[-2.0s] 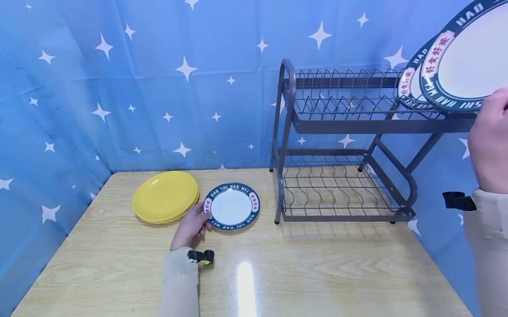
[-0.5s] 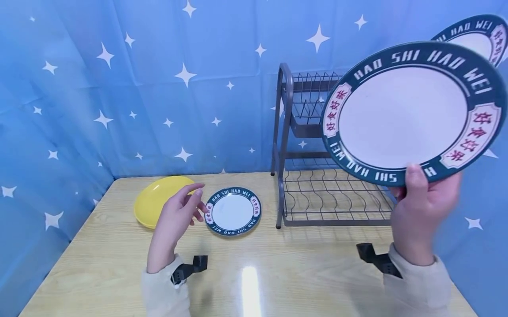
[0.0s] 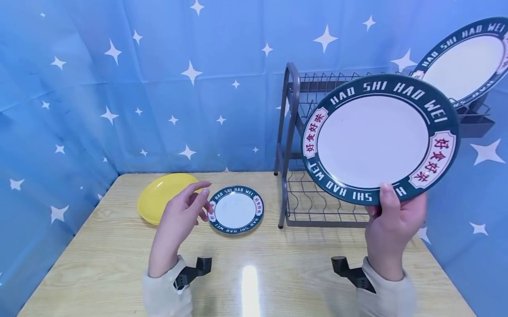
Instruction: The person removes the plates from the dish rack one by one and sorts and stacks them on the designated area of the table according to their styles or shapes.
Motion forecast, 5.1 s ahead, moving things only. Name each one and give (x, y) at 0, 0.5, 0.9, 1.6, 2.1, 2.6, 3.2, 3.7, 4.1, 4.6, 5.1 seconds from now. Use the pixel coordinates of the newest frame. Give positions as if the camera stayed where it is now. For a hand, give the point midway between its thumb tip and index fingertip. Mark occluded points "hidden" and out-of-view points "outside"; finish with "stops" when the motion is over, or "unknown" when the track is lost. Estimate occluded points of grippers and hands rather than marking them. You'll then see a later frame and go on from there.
white plate with green lettered rim: (379, 140) (348, 148) (327, 155) (306, 163) (287, 172) (273, 180) (265, 182) (259, 181) (253, 179) (239, 173) (233, 177)
left hand: (215, 188) (218, 191) (226, 193) (240, 196) (243, 196) (243, 199) (235, 201) (230, 197) (225, 194) (213, 188) (208, 187)
right hand: (403, 177) (377, 180) (361, 183) (345, 185) (328, 191) (317, 194) (304, 196) (297, 195) (300, 190) (305, 189) (330, 178)

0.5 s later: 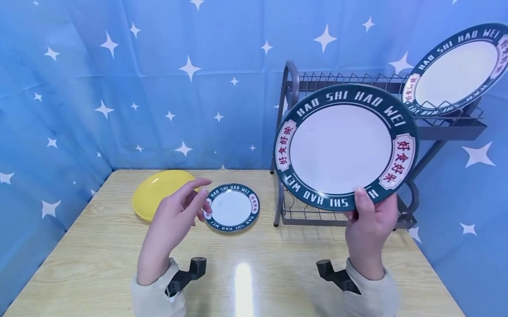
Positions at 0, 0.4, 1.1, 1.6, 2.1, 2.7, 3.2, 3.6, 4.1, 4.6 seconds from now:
white plate with green lettered rim: (345, 148) (324, 154) (303, 162) (284, 171) (271, 179) (262, 180) (256, 179) (250, 177) (236, 170) (230, 174)
left hand: (215, 188) (223, 190) (237, 194) (240, 194) (240, 197) (232, 199) (227, 194) (222, 191) (210, 185) (205, 184)
right hand: (374, 180) (357, 183) (342, 184) (325, 190) (314, 193) (301, 194) (294, 193) (297, 188) (302, 188) (327, 178)

